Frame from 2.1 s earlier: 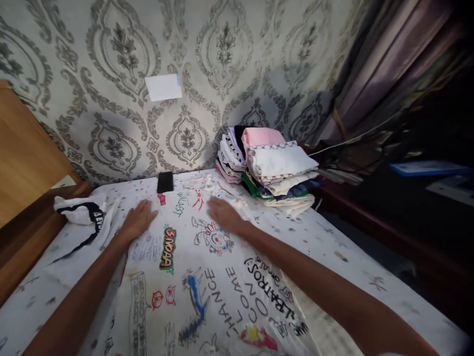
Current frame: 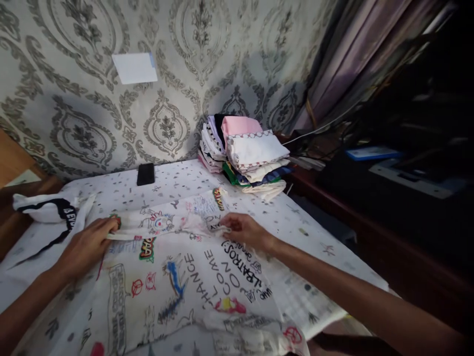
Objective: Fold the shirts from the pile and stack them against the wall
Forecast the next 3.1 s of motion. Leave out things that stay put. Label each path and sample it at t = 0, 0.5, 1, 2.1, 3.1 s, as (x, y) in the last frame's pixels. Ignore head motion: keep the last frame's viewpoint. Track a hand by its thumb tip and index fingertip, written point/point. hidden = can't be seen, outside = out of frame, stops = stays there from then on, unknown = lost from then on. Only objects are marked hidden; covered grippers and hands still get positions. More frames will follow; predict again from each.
left hand: (109, 236)/(114, 233) (101, 239)/(115, 231) (124, 210)/(121, 216) (118, 247)/(122, 236) (184, 233)/(184, 224)
right hand: (220, 233)/(220, 222) (226, 215)/(223, 217) (220, 188)/(219, 189) (208, 232)/(210, 230) (220, 244)/(208, 240)

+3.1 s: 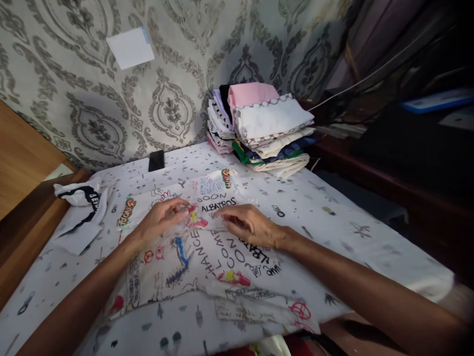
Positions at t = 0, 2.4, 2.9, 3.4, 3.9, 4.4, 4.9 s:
white shirt with colorful doodle print: (199, 247) (182, 211) (178, 214) (179, 215) (187, 214) (191, 209) (192, 210)
right hand: (225, 221)/(212, 218) (223, 169)/(228, 172) (246, 194)/(247, 196) (254, 212)/(247, 201) (259, 205)/(253, 195) (265, 214)/(253, 191) (259, 211)/(257, 210)

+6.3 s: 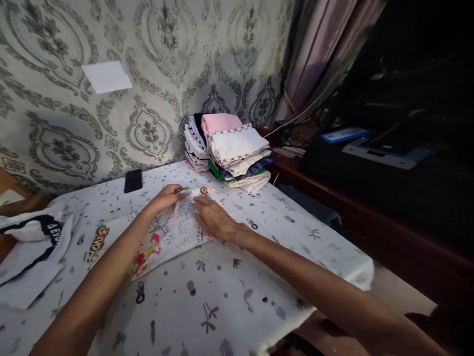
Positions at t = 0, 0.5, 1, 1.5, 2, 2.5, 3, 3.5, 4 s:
left hand: (189, 194)/(186, 195) (174, 198)/(167, 205) (177, 203)/(168, 208) (171, 207)/(169, 204) (165, 209)/(166, 208) (183, 221)/(182, 205) (107, 235)/(114, 238) (91, 256)/(87, 258) (88, 268)/(82, 264)
right hand: (198, 216)/(194, 214) (202, 212)/(200, 209) (204, 206)/(202, 198) (197, 192)/(194, 191) (200, 207)/(194, 209) (186, 224)/(185, 209) (185, 223)/(184, 210) (188, 214)/(190, 199) (189, 218)/(191, 201)

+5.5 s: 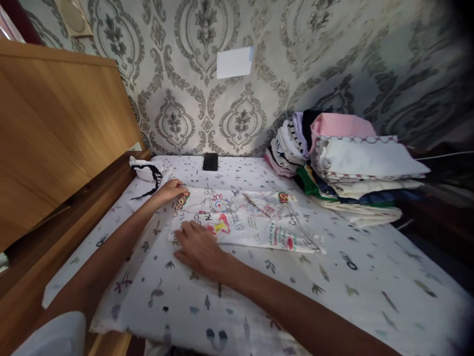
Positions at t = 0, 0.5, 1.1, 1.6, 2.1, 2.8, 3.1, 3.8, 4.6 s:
white shirt with colorful doodle print: (237, 219) (238, 216) (262, 222) (268, 219) (262, 219) stops
left hand: (186, 189)/(183, 188) (193, 188)/(188, 184) (242, 183)/(236, 185) (249, 228)/(249, 213) (235, 213)/(237, 217) (228, 186)/(227, 187) (224, 181)/(223, 184) (224, 245)/(221, 244) (241, 206)/(231, 204)
right hand: (175, 251)/(180, 239) (183, 231)/(178, 227) (255, 241)/(257, 233) (233, 199)/(232, 190) (232, 195)/(227, 191) (225, 205)/(231, 194) (224, 206)/(231, 195) (222, 206)/(229, 195) (272, 188)/(257, 183)

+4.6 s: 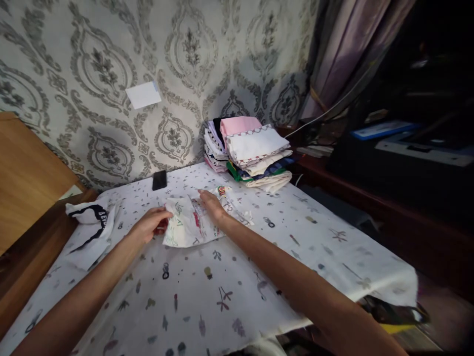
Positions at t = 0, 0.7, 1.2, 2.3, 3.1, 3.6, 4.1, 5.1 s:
white shirt with colorful doodle print: (200, 218) (231, 207) (224, 206) (224, 208) (226, 209) (227, 209) (228, 209) (252, 129)
left hand: (177, 214)/(171, 215) (227, 203)/(222, 191) (229, 208)/(230, 197) (213, 217)/(209, 216) (211, 238)/(216, 230) (209, 211)/(202, 208) (219, 224)/(215, 222) (223, 131)/(219, 131)
right hand: (203, 189)/(195, 188) (229, 195)/(218, 186) (227, 196)/(221, 186) (217, 198)/(218, 190) (204, 206)/(204, 197) (224, 194)/(220, 186) (222, 195)/(223, 187) (236, 134)/(240, 122)

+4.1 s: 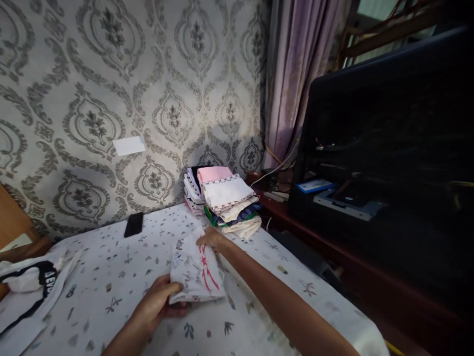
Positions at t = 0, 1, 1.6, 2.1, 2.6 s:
white shirt with colorful doodle print: (196, 267) (222, 183) (219, 180) stops
white garment with black lettered band: (33, 292) (33, 292) (33, 292) (35, 288) (69, 286)
left hand: (188, 284)/(185, 280) (199, 179)/(195, 178) (75, 282)/(79, 277) (49, 278)/(42, 283) unknown
right hand: (196, 243)/(198, 234) (210, 181)/(213, 171) (206, 183)/(208, 176) (95, 285)/(97, 283) (64, 292)/(76, 288)

